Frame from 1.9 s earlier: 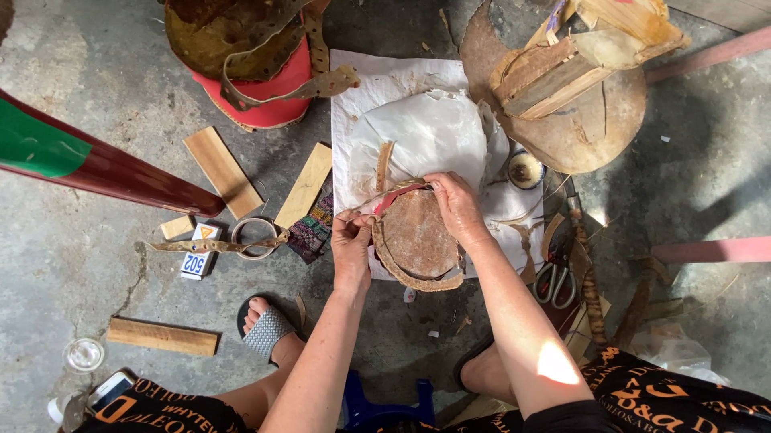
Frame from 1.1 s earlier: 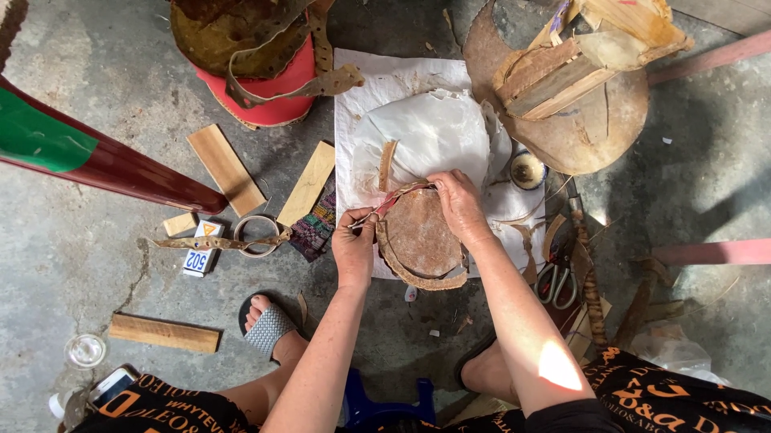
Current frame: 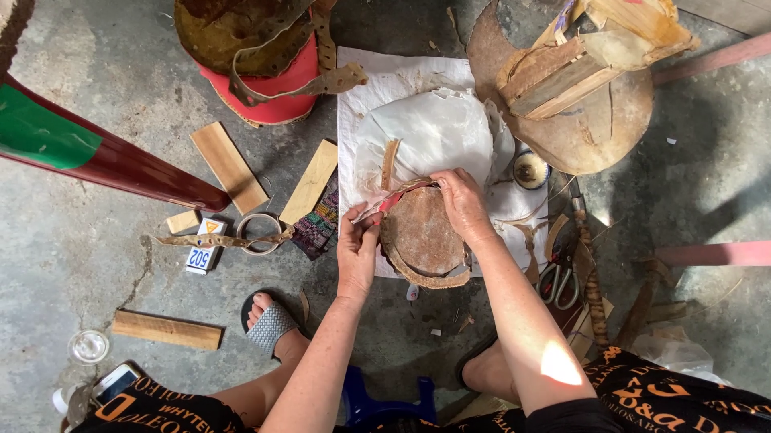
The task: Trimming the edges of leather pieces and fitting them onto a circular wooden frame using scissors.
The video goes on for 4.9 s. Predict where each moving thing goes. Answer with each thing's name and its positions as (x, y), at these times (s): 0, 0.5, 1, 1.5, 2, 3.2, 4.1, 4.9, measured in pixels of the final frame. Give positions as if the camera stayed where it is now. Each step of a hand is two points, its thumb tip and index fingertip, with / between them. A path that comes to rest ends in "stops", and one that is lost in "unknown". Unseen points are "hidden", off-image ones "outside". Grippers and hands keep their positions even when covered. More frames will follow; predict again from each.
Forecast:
small red drum with hide top: (424, 233) (424, 234) (424, 233) (425, 233) (422, 231) (418, 228) (378, 219) (402, 235)
perforated leather strip: (393, 196) (394, 198) (393, 198) (395, 199) (399, 191) (433, 212) (387, 213) (412, 227)
left hand: (375, 227)/(368, 206) (359, 223)/(365, 218) (371, 229)/(375, 223) (392, 233)/(382, 214) (400, 233)/(384, 218) (379, 226)/(364, 211) (330, 218)/(323, 206) (357, 212)/(352, 202)
right hand: (441, 179)/(432, 177) (441, 179)/(431, 179) (441, 178)/(431, 180) (441, 177)/(432, 178) (444, 177)/(431, 177) (458, 259)/(460, 220) (438, 218)/(435, 223) (457, 255)/(453, 252)

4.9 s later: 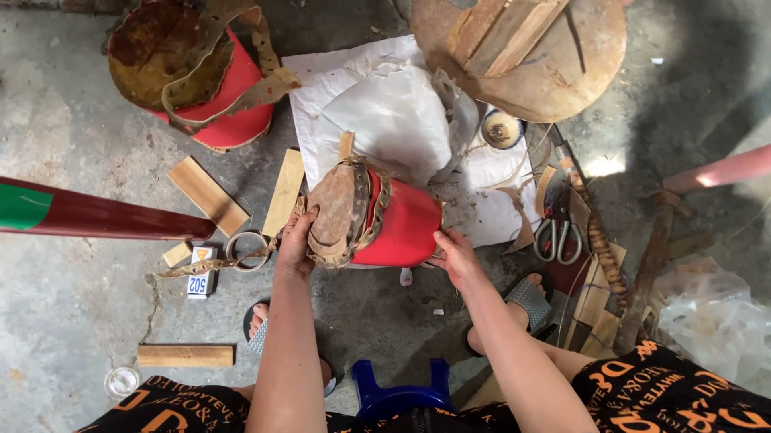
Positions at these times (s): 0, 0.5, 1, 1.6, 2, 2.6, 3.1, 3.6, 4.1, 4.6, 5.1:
small red drum with hide top: (373, 219) (371, 218) (373, 226) (375, 222) (383, 224) (411, 230) stops
perforated leather strip: (378, 209) (383, 209) (401, 217) (404, 215) (413, 194) (423, 181) (411, 180) (384, 174) (417, 171) (436, 294) (436, 291)
left hand: (319, 205)/(314, 197) (326, 210)/(319, 199) (340, 215)/(333, 200) (342, 213)/(333, 199) (360, 219)/(347, 205) (391, 234)/(374, 216) (361, 230)/(373, 215) (373, 178)/(360, 166) (403, 175)/(423, 174) (404, 179)/(418, 179) (399, 181)/(408, 180)
right hand: (434, 228)/(435, 226) (436, 213)/(440, 204) (413, 200)/(415, 194) (413, 211)/(410, 200) (411, 214)/(427, 199) (435, 213)/(452, 202) (439, 209)/(444, 183) (437, 210)/(441, 184) (437, 210)/(440, 184) (437, 211)/(446, 182) (438, 210)/(449, 185)

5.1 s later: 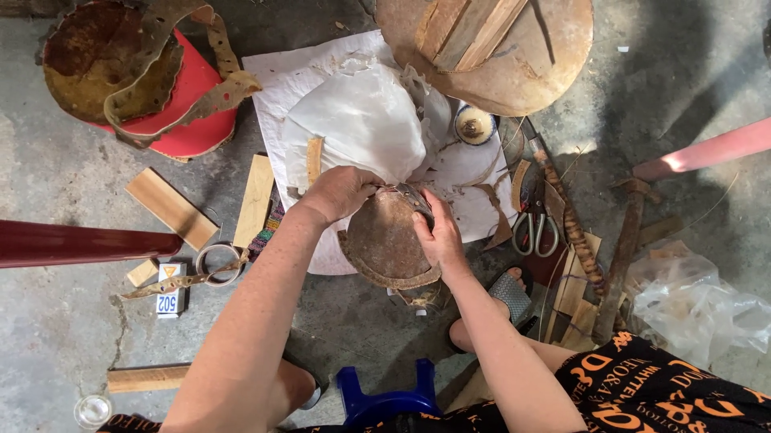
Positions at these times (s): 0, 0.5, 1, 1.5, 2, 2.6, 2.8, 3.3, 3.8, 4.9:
perforated leather strip: (417, 300) (416, 301) (416, 299) (414, 298) (415, 301) (418, 299) (419, 295) (424, 298) (429, 298) (433, 299)
left hand: (372, 189)/(381, 187) (360, 201)/(375, 194) (351, 210)/(368, 198) (340, 227)/(351, 218) (344, 249)/(354, 233) (355, 272)/(351, 246) (373, 289)/(350, 241) (414, 305)/(347, 243) (421, 287)/(343, 244) (411, 283)/(348, 240)

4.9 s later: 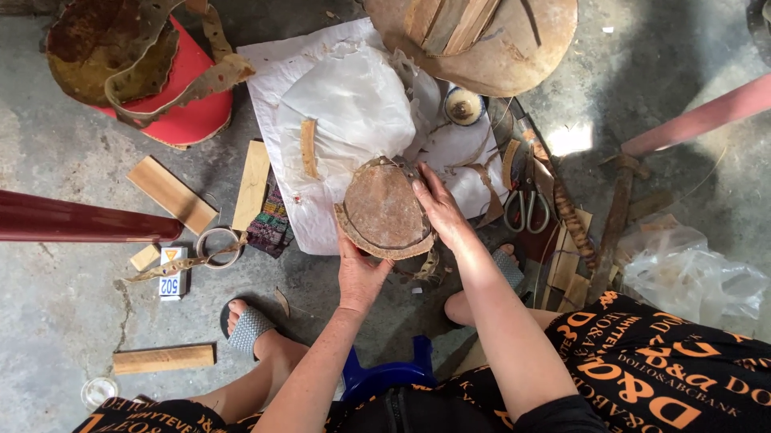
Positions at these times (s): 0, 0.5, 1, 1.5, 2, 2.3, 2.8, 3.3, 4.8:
perforated leather strip: (424, 269) (429, 269) (430, 268) (431, 271) (429, 271) (427, 273) (427, 274) (421, 271) (396, 273)
left hand: (403, 255)/(341, 215) (398, 256)/(345, 217) (399, 255)/(349, 220) (398, 258)/(346, 219) (401, 256)/(355, 224) (398, 256)/(355, 225) (393, 258)/(354, 229) (397, 256)/(348, 223) (353, 252)/(350, 221)
right hand: (417, 182)/(421, 165) (435, 201)/(427, 185) (428, 198)/(424, 198) (438, 201)/(429, 195) (410, 202)/(431, 162) (389, 208)/(412, 154) (399, 210)/(424, 161) (436, 223)/(433, 204) (423, 241)/(433, 202)

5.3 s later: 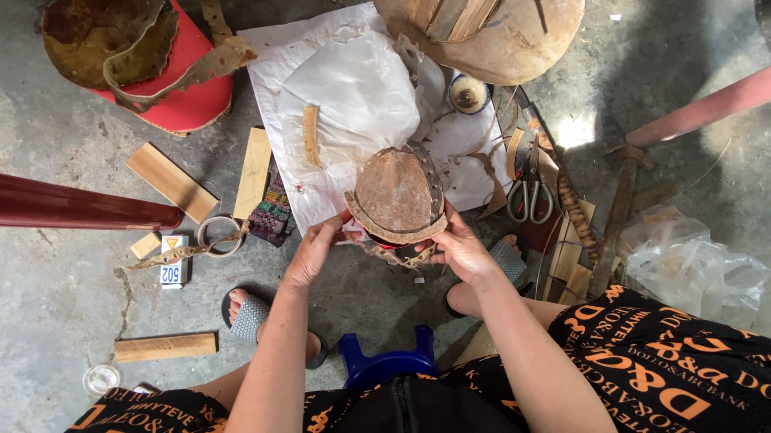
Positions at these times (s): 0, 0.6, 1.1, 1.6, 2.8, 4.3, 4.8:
perforated leather strip: (395, 257) (395, 253) (393, 251) (389, 249) (379, 247) (373, 240) (374, 240)
left hand: (337, 220)/(348, 211) (355, 249)/(358, 210) (354, 229)/(356, 212) (350, 218)/(355, 210) (333, 205)/(346, 213) (339, 182)/(347, 192) (333, 178)/(351, 191)
right hand: (429, 231)/(439, 195) (428, 229)/(443, 194) (426, 229)/(443, 195) (423, 227)/(439, 192) (430, 237)/(437, 201) (393, 243)/(435, 206) (397, 246)/(441, 201)

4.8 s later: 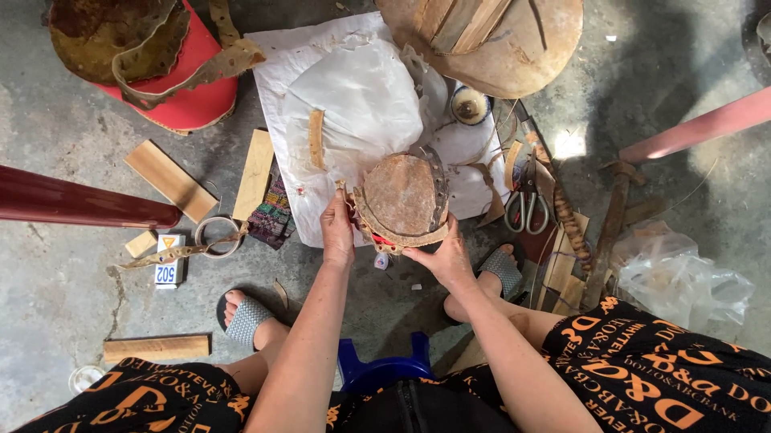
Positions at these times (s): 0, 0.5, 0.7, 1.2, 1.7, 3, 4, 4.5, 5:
perforated leather strip: (378, 247) (379, 244) (379, 244) (385, 247) (385, 248) (392, 248) stops
left hand: (340, 183)/(357, 196) (341, 181)/(356, 195) (353, 183)/(362, 187) (352, 189)/(352, 194) (365, 201)/(359, 191) (351, 210)/(351, 185) (357, 209)/(354, 185) (363, 209)/(349, 182) (362, 205)/(346, 183)
right hand: (400, 253)/(444, 210) (404, 253)/(445, 211) (404, 254)/(445, 212) (405, 254)/(445, 212) (406, 254)/(446, 211) (401, 253)/(459, 198) stops

